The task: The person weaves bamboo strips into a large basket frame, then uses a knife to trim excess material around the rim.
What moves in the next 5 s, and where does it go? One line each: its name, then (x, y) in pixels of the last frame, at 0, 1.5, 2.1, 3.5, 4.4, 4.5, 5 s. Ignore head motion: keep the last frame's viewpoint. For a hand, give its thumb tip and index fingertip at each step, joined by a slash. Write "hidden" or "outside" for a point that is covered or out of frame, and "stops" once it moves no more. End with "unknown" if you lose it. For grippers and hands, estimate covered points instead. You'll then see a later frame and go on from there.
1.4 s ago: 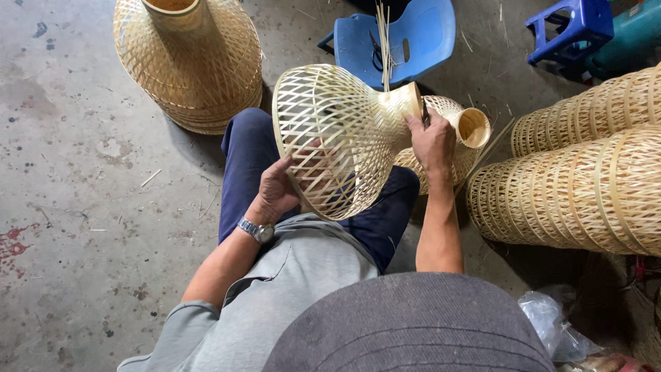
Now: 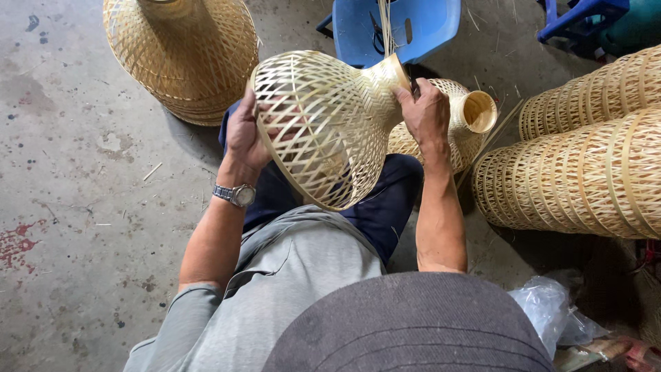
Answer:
woven bamboo lampshade basket: (325, 124) (333, 130) (328, 128) (332, 129) (318, 119) (316, 117) (313, 115)
wooden-handled knife: (416, 93) (414, 96) (346, 170) (344, 166) (357, 183) (355, 184) (361, 188)
left hand: (253, 90)/(291, 91) (279, 115)/(309, 112) (276, 127)/(308, 124) (277, 137)/(306, 130) (237, 100)/(276, 91) (234, 99)/(271, 90) (232, 100)/(270, 89)
right hand: (394, 88)/(409, 98) (394, 105)/(398, 100) (326, 170)/(333, 158) (322, 169)/(328, 151) (337, 185)/(345, 167) (332, 186)/(340, 166) (319, 178)/(330, 154)

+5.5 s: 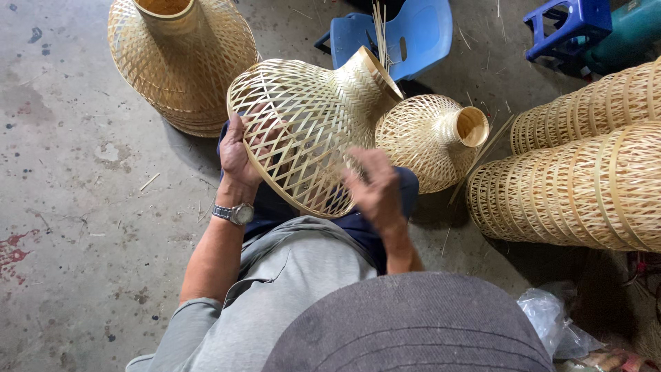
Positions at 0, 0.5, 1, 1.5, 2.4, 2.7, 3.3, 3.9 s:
woven bamboo lampshade basket: (310, 130) (320, 137) (334, 140) (331, 138) (331, 138) (337, 139) (337, 138) (328, 144)
wooden-handled knife: (357, 170) (420, 115) (419, 106) (360, 171) (358, 175) (360, 171) (359, 167) (428, 123)
left hand: (229, 113)/(264, 101) (231, 111)/(272, 100) (280, 140)/(308, 127) (280, 139)/(315, 131) (280, 149)/(317, 137) (290, 157)/(322, 142) (286, 147)/(321, 137) (241, 113)/(285, 102)
right hand: (341, 172)/(348, 154) (395, 112)/(404, 116) (400, 108)/(413, 113) (336, 174)/(333, 161) (336, 180)/(332, 157) (338, 173)/(339, 152) (335, 179)/(332, 145) (404, 116)/(412, 120)

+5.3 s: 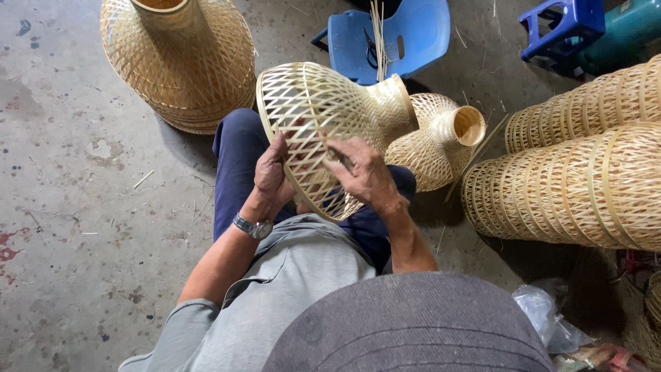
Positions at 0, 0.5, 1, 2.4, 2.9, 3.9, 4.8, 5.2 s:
woven bamboo lampshade basket: (328, 130) (317, 127) (317, 130) (348, 135) (342, 129) (342, 128) (345, 131) (341, 127)
wooden-handled knife: (346, 162) (397, 187) (417, 126) hidden (391, 204) (389, 205) (390, 202) (360, 167)
left hand: (277, 132)/(304, 120) (260, 116)/(289, 105) (253, 108)/(288, 99) (304, 155)/(310, 143) (303, 156)/(308, 144) (307, 159)/(312, 145) (305, 157)/(312, 145) (298, 151)/(306, 142)
right hand: (330, 161)/(329, 142) (363, 155)/(361, 135) (398, 123)/(432, 95) (452, 166)/(455, 151) (335, 182)/(351, 144) (330, 180)/(342, 138) (332, 177)/(326, 149) (350, 165)/(348, 140)

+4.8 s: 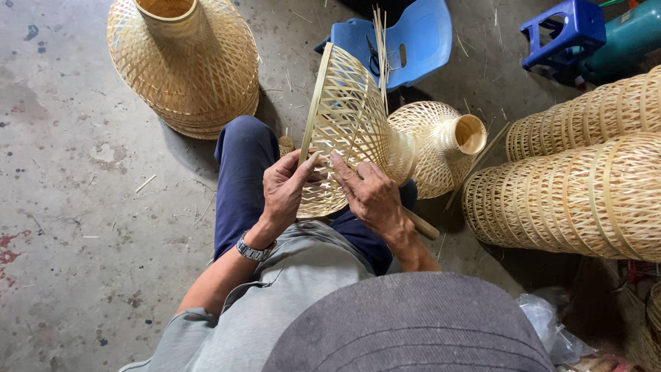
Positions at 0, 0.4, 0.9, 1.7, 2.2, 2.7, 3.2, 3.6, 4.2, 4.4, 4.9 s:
woven bamboo lampshade basket: (350, 136) (347, 132) (348, 130) (351, 138) (358, 157) (358, 173) (361, 175) (366, 172) (350, 140) (345, 130) (350, 147)
wooden-handled knife: (395, 207) (364, 172) (403, 189) (432, 185) (436, 189) (444, 184) (441, 193) (441, 214) (503, 144) hidden hidden
left hand: (311, 162)/(317, 149) (304, 155)/(311, 146) (301, 147)/(310, 139) (304, 140)/(315, 133) (306, 145)/(317, 138) (315, 153)/(323, 146) (316, 155)/(326, 146) (317, 153)/(327, 144) (281, 135)/(293, 126) (270, 132)/(283, 124) (281, 152)/(290, 146)
right hand: (337, 182)/(331, 154) (355, 170)/(353, 145) (357, 179)/(361, 136) (365, 168)/(342, 152) (363, 177)/(341, 166) (367, 186)/(345, 175) (367, 188)/(346, 176) (366, 187)/(348, 168) (485, 140)/(498, 139) (464, 167)/(463, 173) (420, 184)/(425, 178)

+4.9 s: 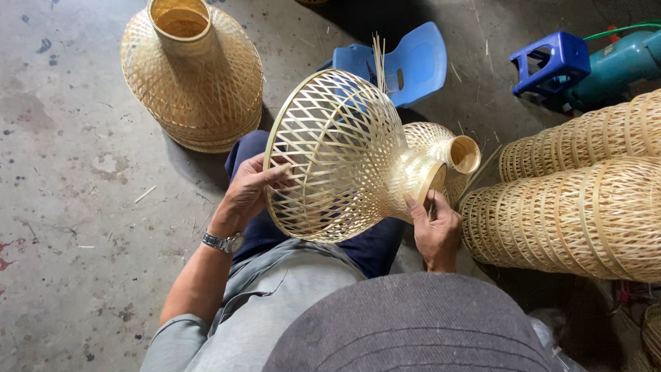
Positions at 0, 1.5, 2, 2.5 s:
woven bamboo lampshade basket: (346, 160) (328, 147) stops
wooden-handled knife: hidden (394, 221) (392, 223) (365, 193)
left hand: (280, 163)/(288, 158) (290, 179)/(304, 166) (290, 181)/(305, 167) (285, 176)/(298, 164)
right hand: (412, 196)/(417, 191) (334, 193)/(353, 152) (333, 195)/(333, 165) (358, 183)/(353, 164)

